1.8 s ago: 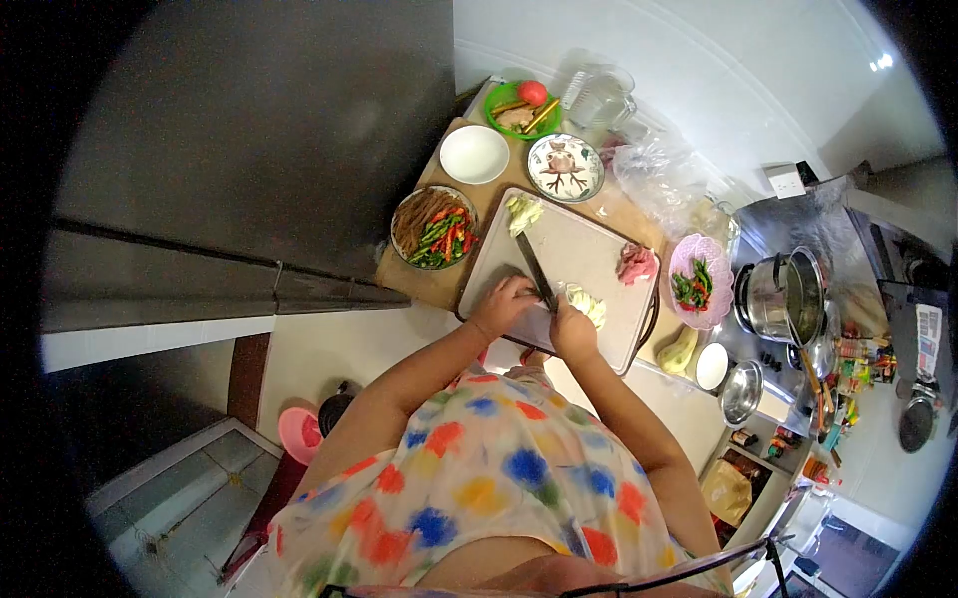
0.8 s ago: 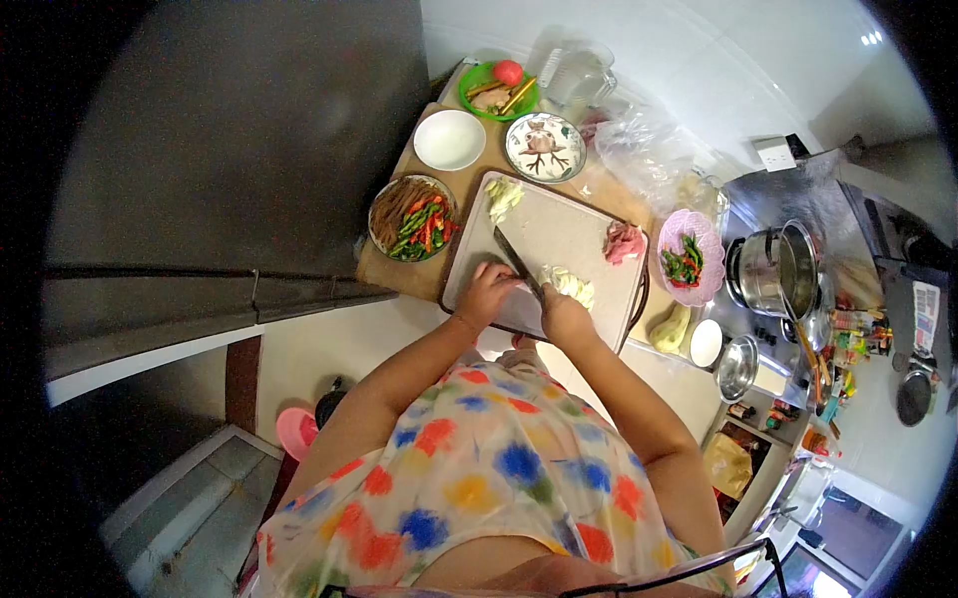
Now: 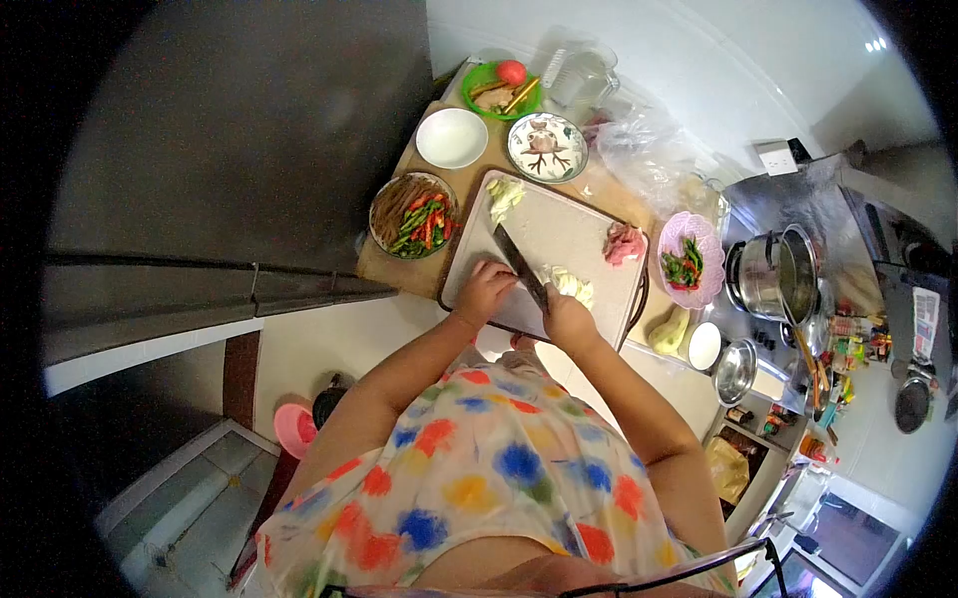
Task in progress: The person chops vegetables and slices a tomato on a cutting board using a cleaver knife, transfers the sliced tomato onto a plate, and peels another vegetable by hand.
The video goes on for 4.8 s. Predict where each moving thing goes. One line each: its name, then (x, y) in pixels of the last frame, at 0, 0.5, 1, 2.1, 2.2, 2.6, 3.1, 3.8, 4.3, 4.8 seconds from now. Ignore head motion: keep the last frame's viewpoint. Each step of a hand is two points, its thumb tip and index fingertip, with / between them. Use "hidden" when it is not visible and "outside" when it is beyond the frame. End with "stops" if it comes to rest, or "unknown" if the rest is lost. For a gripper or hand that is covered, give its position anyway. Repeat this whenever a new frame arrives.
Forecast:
cleaver with wooden handle: (524, 271) (528, 260) (513, 265) (516, 261) (527, 259) (521, 271) (520, 254) (517, 269) (522, 260) (567, 302)
left hand: (509, 287)/(514, 280) (509, 285)/(512, 279) (509, 286)/(511, 281) (507, 287)/(511, 281) (505, 286)/(509, 281) (508, 285)/(510, 279) (506, 286)/(508, 279) (506, 287)/(507, 281) (507, 287)/(510, 279) (503, 262)/(510, 253)
right hand: (550, 307)/(548, 295) (542, 298)/(549, 284) (541, 310)/(539, 294) (538, 297)/(541, 281) (539, 296)/(545, 280) (544, 309)/(547, 297) (536, 289)/(539, 277) (541, 305)/(541, 295) (536, 294)/(538, 279) (597, 339)/(600, 324)

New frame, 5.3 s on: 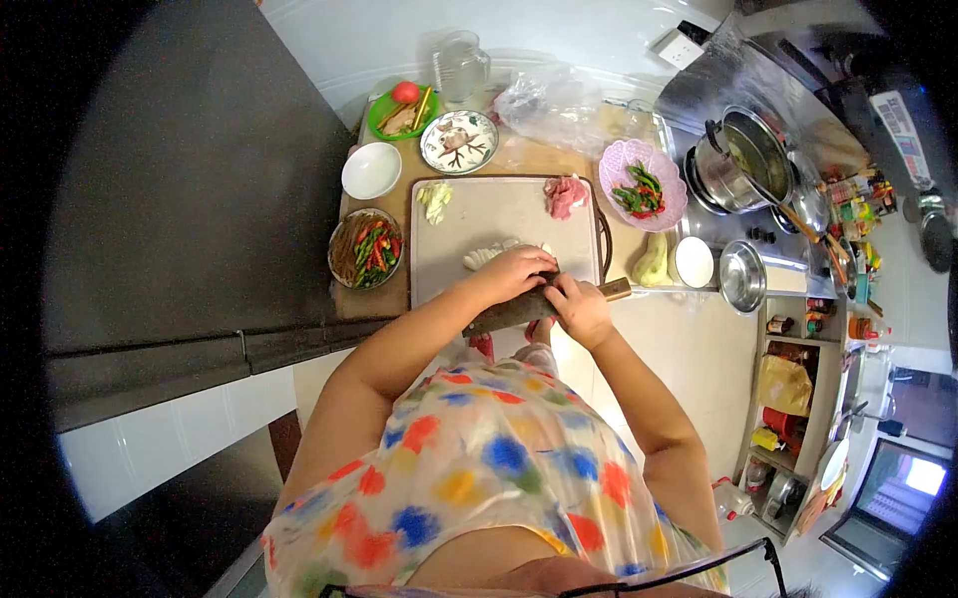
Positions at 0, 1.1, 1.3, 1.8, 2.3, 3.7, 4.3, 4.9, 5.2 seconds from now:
cleaver with wooden handle: (524, 306) (566, 289) (545, 281) (496, 256) (454, 221) (542, 250) stops
pale green vegetable slices: (501, 254) (524, 255) (523, 251) (497, 230) (447, 194) (457, 199) (445, 202) stops
left hand: (542, 281)/(553, 270) (523, 268)/(502, 225) (533, 264)/(523, 221) (512, 235)/(505, 209) (458, 191)/(454, 178) (466, 201)/(467, 183) (446, 174)/(434, 178) (441, 169)/(433, 173) (447, 187)/(442, 188)
right hand: (557, 304)/(551, 293) (566, 314)/(567, 307) (545, 310)/(546, 301) (498, 280)/(499, 275) (456, 244)/(457, 237) (546, 281)/(549, 274) stops

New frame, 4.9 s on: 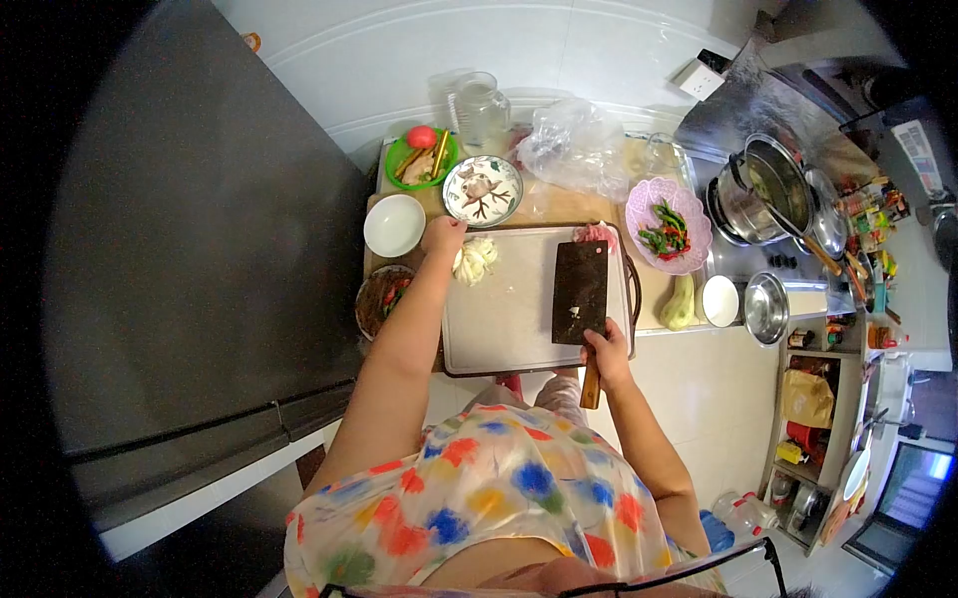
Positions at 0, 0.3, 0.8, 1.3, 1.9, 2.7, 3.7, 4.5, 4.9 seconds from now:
cleaver with wooden handle: (581, 300) (579, 304) (581, 311) (587, 341) (562, 295) (550, 291) (550, 291) (557, 297) (600, 315)
red tomato: (421, 138) (421, 138) (421, 138) (421, 138) (421, 138) (421, 138) (430, 133) (477, 269) (544, 300)
left hand: (465, 221)/(457, 225) (474, 243)/(469, 243) (484, 278)/(501, 268) (515, 297)/(521, 291) (509, 319)/(513, 314) (468, 228)/(461, 224) (439, 136)/(419, 127) (478, 265)/(459, 258) (546, 299)/(525, 287)
right hand: (586, 332)/(589, 327) (584, 335)/(587, 328) (588, 344)/(591, 345) (596, 378)/(606, 363) (589, 326)/(584, 317) (568, 279)/(561, 273) (516, 249)/(512, 241) (595, 329)/(591, 314) (620, 348)/(625, 343)

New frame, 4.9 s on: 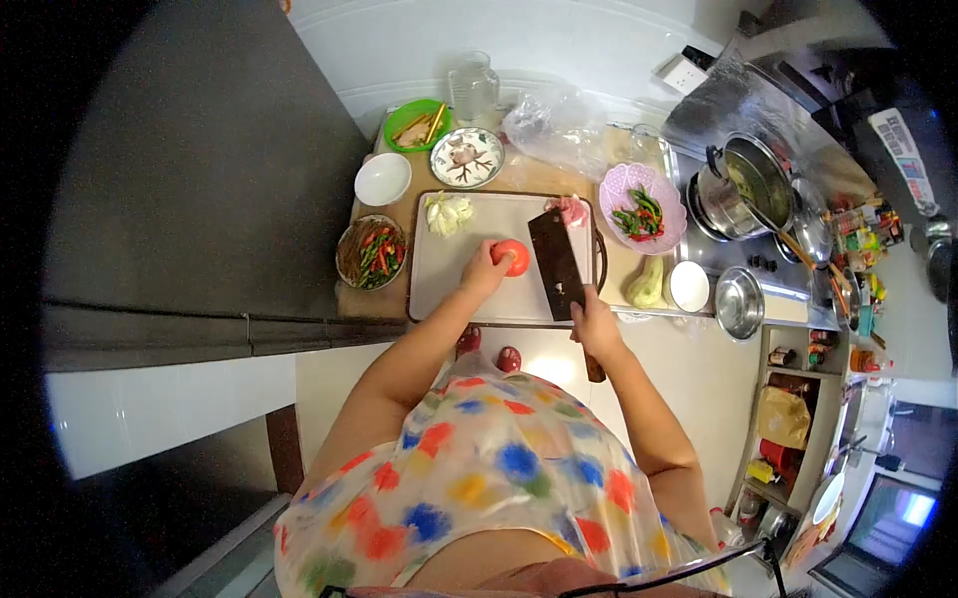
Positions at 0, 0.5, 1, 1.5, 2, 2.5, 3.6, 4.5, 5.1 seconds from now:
cleaver with wooden handle: (558, 272) (539, 265) (535, 266) (527, 243) (528, 255) (526, 250) (528, 274) (521, 265) (509, 245)
left hand: (511, 255)/(493, 244) (518, 254)/(504, 242) (521, 254)/(506, 241) (520, 256)/(507, 242) (521, 256)/(507, 241) (492, 280)/(489, 249) (506, 264)/(494, 246) (508, 267)/(493, 246) (500, 276)/(491, 250)
right hand: (573, 303)/(579, 300) (553, 303)/(560, 290) (546, 305)/(554, 296) (537, 284)/(545, 271) (539, 291)/(547, 280) (537, 286)/(543, 274) (541, 314)/(551, 305) (535, 301)/(542, 292) (522, 278)/(530, 267)

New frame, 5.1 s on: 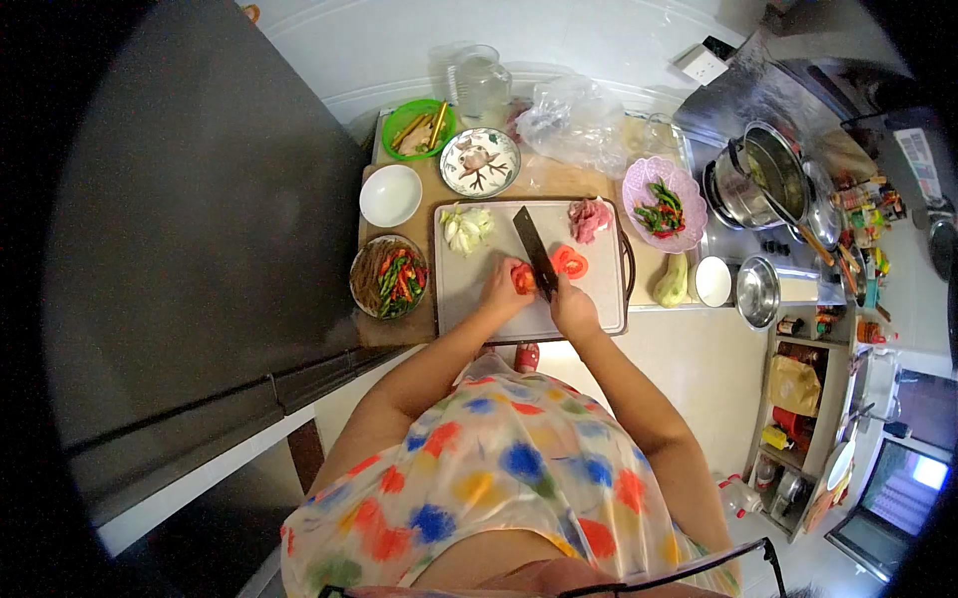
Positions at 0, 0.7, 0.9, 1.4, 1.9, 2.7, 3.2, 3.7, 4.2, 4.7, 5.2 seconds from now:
cleaver with wooden handle: (537, 257) (554, 278) (548, 292) (541, 286) (537, 282) (556, 261) (553, 301) (548, 303) (545, 303) (557, 307) (548, 307)
left hand: (531, 291)/(519, 264) (527, 281)/(511, 254) (524, 282)/(510, 257) (523, 282)/(509, 257) (524, 284)/(510, 258) (507, 286)/(509, 252) (506, 287)/(512, 251) (507, 288)/(513, 254) (508, 289)/(514, 255) (519, 289)/(510, 260) (517, 287)/(507, 260)
right hand: (556, 293)/(562, 280) (572, 319)/(580, 312) (568, 332)/(577, 325) (561, 328)/(568, 318) (558, 320)/(565, 311) (566, 293)/(570, 285) (586, 328)/(589, 323) (582, 330)/(583, 323) (577, 330)/(581, 323) (580, 342)/(587, 338) (573, 342)/(579, 337)

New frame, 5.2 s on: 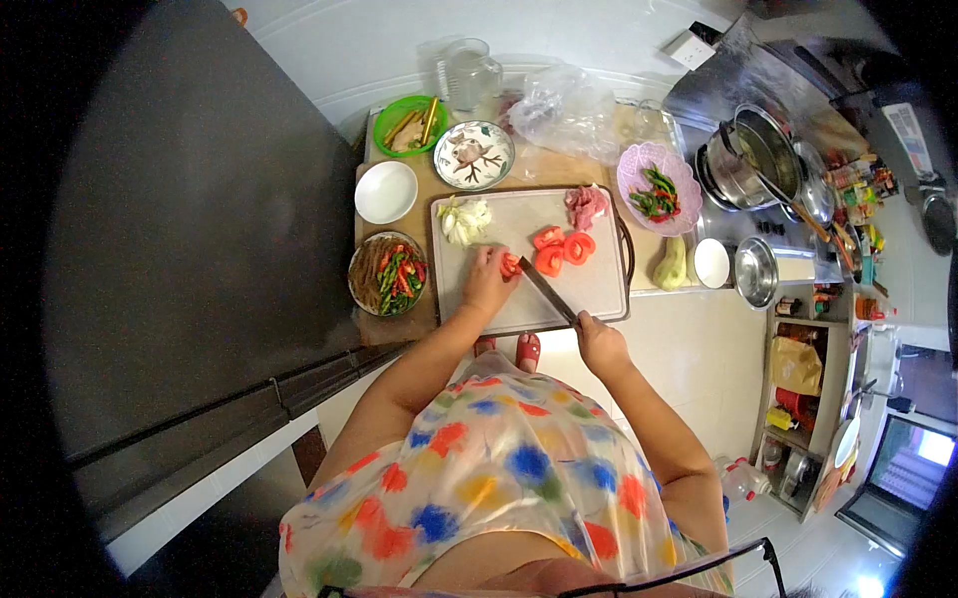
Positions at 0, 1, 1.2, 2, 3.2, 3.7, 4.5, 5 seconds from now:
cleaver with wooden handle: (551, 295) (572, 294) (584, 297) (635, 427) (524, 596) (611, 539) (613, 304) (545, 263)
small tomato core scrap: hidden hidden (532, 262) (599, 325) hidden hidden hidden hidden
left hand: (518, 277)/(507, 250) (519, 272)/(511, 248) (526, 269)/(528, 254) (598, 332)/(600, 322) (563, 542)/(571, 540) (584, 430)/(593, 421) (528, 281)/(519, 248) (513, 281)/(513, 259)
right hand: (577, 328)/(583, 323) (594, 330)/(600, 326) (604, 333)/(611, 331) (620, 436)/(619, 437) (516, 595)/(513, 593) (595, 545)/(595, 545) (613, 331)/(615, 327) (568, 301)/(571, 290)

